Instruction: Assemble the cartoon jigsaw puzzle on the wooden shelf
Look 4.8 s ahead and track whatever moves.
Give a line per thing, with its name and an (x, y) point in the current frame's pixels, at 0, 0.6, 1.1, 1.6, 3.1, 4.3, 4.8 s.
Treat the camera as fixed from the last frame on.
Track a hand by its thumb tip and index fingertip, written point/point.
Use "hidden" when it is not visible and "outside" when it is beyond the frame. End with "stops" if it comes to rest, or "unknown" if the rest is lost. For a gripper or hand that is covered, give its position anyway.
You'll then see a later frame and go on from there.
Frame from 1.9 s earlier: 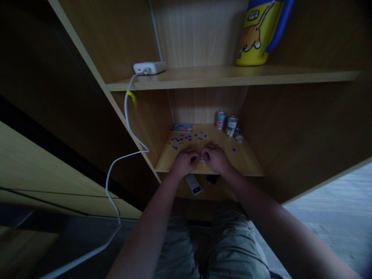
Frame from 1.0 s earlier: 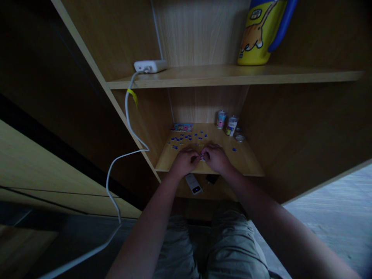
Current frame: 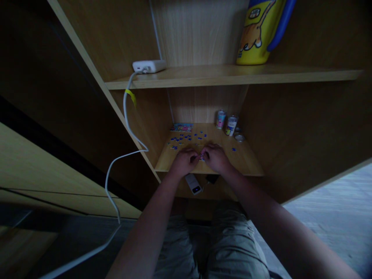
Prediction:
left hand: (199, 158)/(200, 160) (199, 158)/(200, 160) (199, 158)/(200, 160) (199, 157)/(200, 160) (193, 152)/(196, 153) (199, 158)/(201, 160) (193, 152)/(196, 152)
right hand: (204, 153)/(202, 155) (204, 154)/(202, 155) (204, 153)/(202, 155) (204, 153)/(202, 155) (215, 142)/(215, 143) (206, 153)/(204, 154) (205, 154)/(201, 155)

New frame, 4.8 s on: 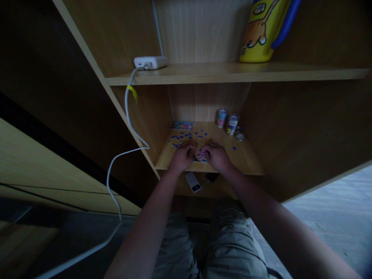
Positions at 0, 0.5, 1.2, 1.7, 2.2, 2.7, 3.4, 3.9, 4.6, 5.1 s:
small jigsaw puzzle piece: hidden hidden hidden hidden (200, 154) (193, 147) (195, 149) (195, 148) (177, 139) hidden
left hand: (193, 150)/(197, 150) (181, 143)/(182, 143) (192, 154)/(194, 154) (201, 155)/(199, 155) (200, 154)/(198, 155) (194, 147)/(191, 145) (196, 149)/(195, 148) (197, 148)/(194, 148) (176, 138)/(175, 138) (184, 147)/(187, 146)
right hand: (206, 152)/(202, 153) (225, 131)/(223, 135) (217, 132)/(216, 135) (214, 129)/(214, 132) stops

